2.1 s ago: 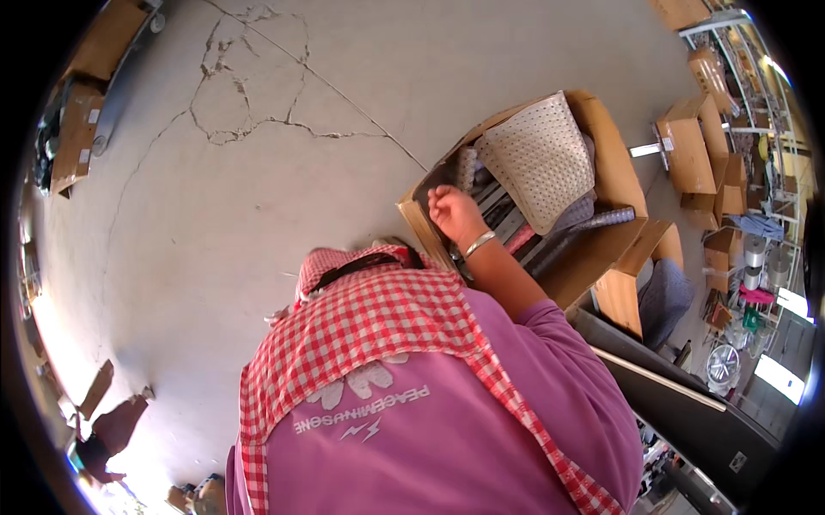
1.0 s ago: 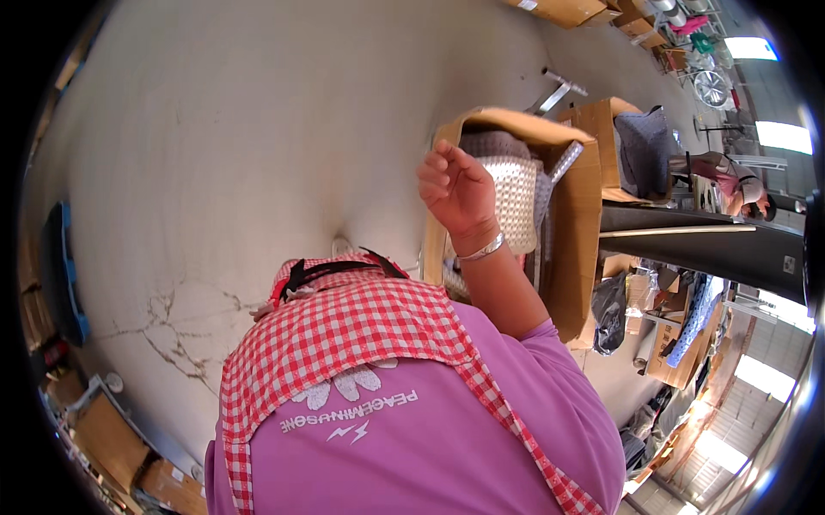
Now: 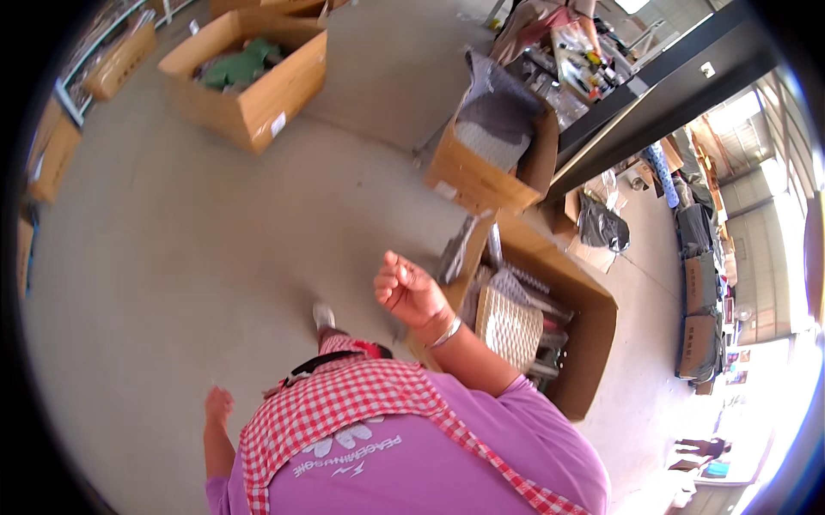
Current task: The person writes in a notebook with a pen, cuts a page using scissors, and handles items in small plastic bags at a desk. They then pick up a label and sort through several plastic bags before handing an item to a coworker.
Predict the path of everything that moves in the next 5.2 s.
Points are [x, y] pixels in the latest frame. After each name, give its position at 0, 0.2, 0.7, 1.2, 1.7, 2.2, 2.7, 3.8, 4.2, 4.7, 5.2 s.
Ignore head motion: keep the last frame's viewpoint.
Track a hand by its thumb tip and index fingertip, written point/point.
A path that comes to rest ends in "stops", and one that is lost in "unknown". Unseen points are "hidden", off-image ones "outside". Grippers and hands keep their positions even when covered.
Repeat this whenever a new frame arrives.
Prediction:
left hand: [218, 381]/[222, 384] [238, 328]/[240, 333] [215, 206]/[215, 211] [288, 84]/[284, 89] [332, 47]/[329, 51] [414, 13]/[411, 16] [448, 22]/[444, 25] [543, 33]/[543, 37] [555, 37]/[554, 39] [562, 39]/[564, 40] [565, 48]/[567, 49]
right hand: [405, 270]/[392, 259] [394, 169]/[384, 171] [386, 129]/[377, 132] [403, 92]/[402, 94] [452, 33]/[445, 33] [486, 34]/[482, 35] [537, 34]/[535, 36] [570, 60]/[577, 62] [572, 52]/[578, 53] [584, 59]/[587, 60] [590, 71]/[591, 73]

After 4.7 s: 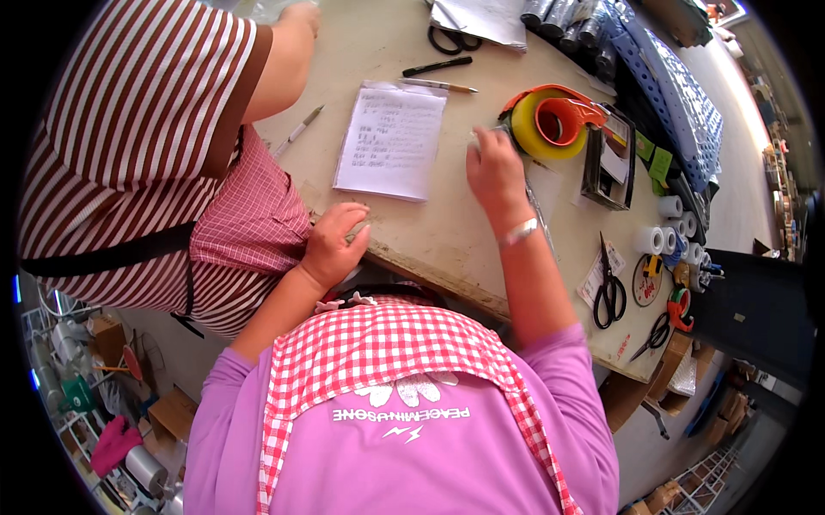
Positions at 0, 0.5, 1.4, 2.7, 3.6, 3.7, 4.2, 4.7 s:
white and silver pen: [438, 85] [441, 85] [451, 217] [447, 213] [450, 217] [461, 219] [454, 214] [463, 217]
left hand: [366, 227]/[366, 217] [394, 205]/[400, 197] [395, 196]/[399, 188] [412, 202]/[410, 197] stops
right hand: [473, 148]/[477, 132] [466, 95]/[464, 90] [433, 200]/[434, 196] [427, 199]/[431, 196] [431, 202]/[433, 200] [437, 203]/[439, 202] stops

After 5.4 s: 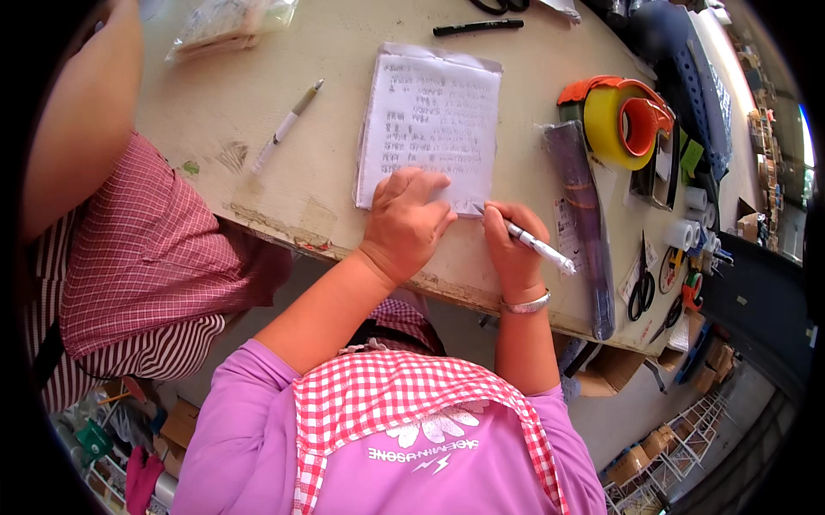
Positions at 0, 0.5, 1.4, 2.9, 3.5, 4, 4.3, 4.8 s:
white and silver pen: [526, 238] [525, 239] [547, 243] [556, 266] [556, 266] [556, 266] [582, 231] [545, 265]
white paper notepad: [429, 127] [430, 127] [428, 128] [428, 160] [426, 138] stops
handwritten paper sheets: hidden hidden hidden [422, 128] [441, 8] [447, 28] stops
left hand: [448, 218]/[443, 212] [447, 217]/[442, 211] [446, 217]/[441, 210] [343, 181]/[339, 154] [421, 219]/[428, 205] [422, 219]/[432, 208] stops
right hand: [487, 211]/[491, 208] [486, 210]/[490, 209] [506, 211]/[506, 213] [483, 152]/[488, 153] outside [523, 209]/[546, 209] [523, 224]/[533, 230] [478, 219]/[481, 210]

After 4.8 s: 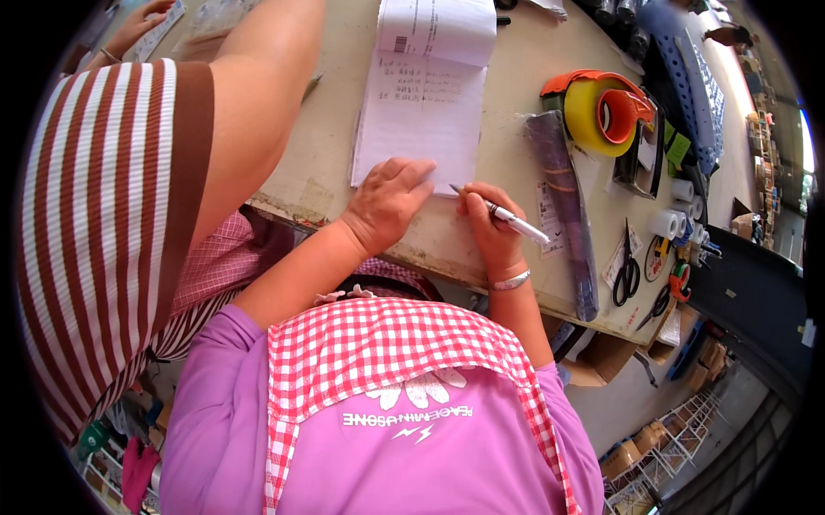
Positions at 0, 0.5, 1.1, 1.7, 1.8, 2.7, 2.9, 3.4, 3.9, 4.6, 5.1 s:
white and silver pen: [504, 215] [483, 207] [485, 207] [504, 211] [500, 212] [507, 212] [510, 214] [509, 214] [510, 215] [527, 195] [519, 199]
left hand: [418, 196]/[426, 185] [418, 199]/[427, 185] [417, 200]/[427, 186] [417, 197]/[426, 186] [417, 198]/[426, 186] [415, 198]/[426, 186] [415, 198]/[425, 187] [415, 198]/[424, 187] [414, 198]/[423, 187] [406, 179]/[412, 162] [350, 155]/[350, 139]
right hand: [465, 200]/[468, 191] [456, 201]/[460, 193] [459, 202]/[463, 196] [476, 200]/[478, 195] [470, 201]/[473, 196] [474, 199]/[476, 193] [474, 200]/[477, 195] [477, 201]/[476, 198] [476, 202]/[476, 199] [518, 215]/[538, 213] [428, 187]/[426, 180]

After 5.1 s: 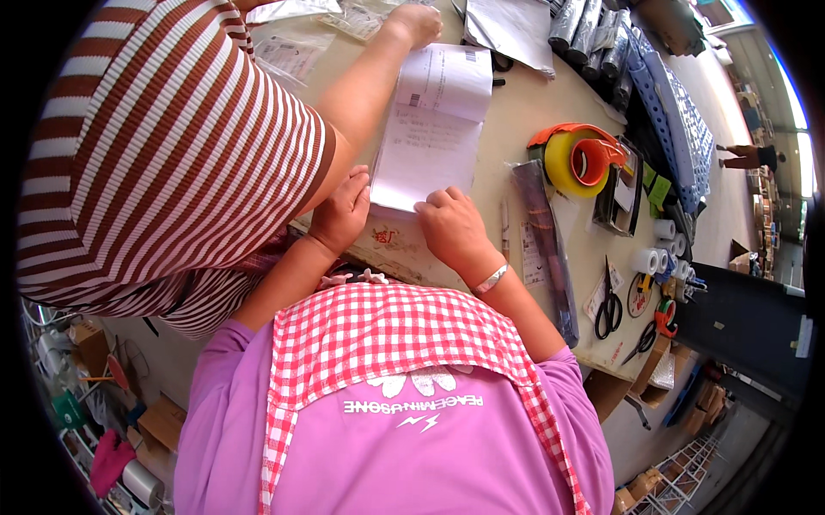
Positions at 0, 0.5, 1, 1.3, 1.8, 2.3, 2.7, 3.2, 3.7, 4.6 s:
white paper notepad: [425, 162] [424, 186] [428, 185] [427, 184] [425, 185] [422, 189] [433, 185] [438, 183] [435, 174] [425, 187]
handwritten paper sheets: [445, 82] [445, 108] [450, 70] [446, 77] [450, 105] [458, 114] [467, 91] [494, 83] outside [402, 96]
left hand: [366, 189]/[367, 176] [381, 166]/[376, 144] [413, 117]/[383, 78] [415, 111]/[399, 75] [417, 143]/[430, 129] [405, 139]/[406, 102] [415, 168]/[413, 145] [415, 169]/[413, 145] [420, 168]/[418, 139] [363, 121]/[374, 109]
right hand: [428, 222]/[426, 216] [472, 119]/[480, 121] [472, 41]/[479, 43] [477, 78]/[470, 42] [481, 134]/[472, 98] [508, 129]/[516, 127] [513, 76]/[519, 76] [543, 60]/[548, 59] [592, 47]/[597, 49] [465, 122]/[460, 133]

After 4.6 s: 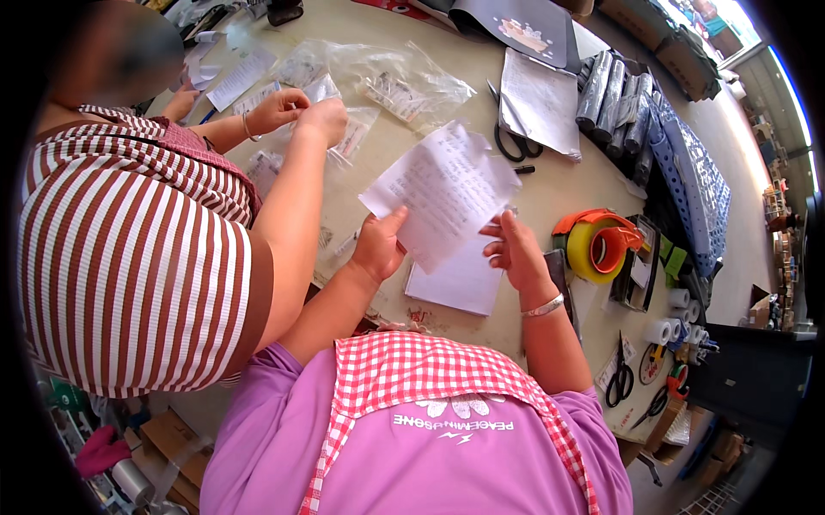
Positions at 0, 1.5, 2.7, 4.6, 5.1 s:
handwritten paper sheets: [441, 194] [349, 25] [348, 16] [310, 46] [310, 46]
left hand: [403, 207]/[414, 195] [361, 43]/[365, 46] [350, 41]/[351, 46] [421, 44]/[418, 42] [413, 210]/[420, 201]
right hand: [496, 214]/[491, 222] [465, 281]/[467, 277] [468, 288]/[472, 284] [470, 276]/[473, 274] [476, 275]/[478, 270]

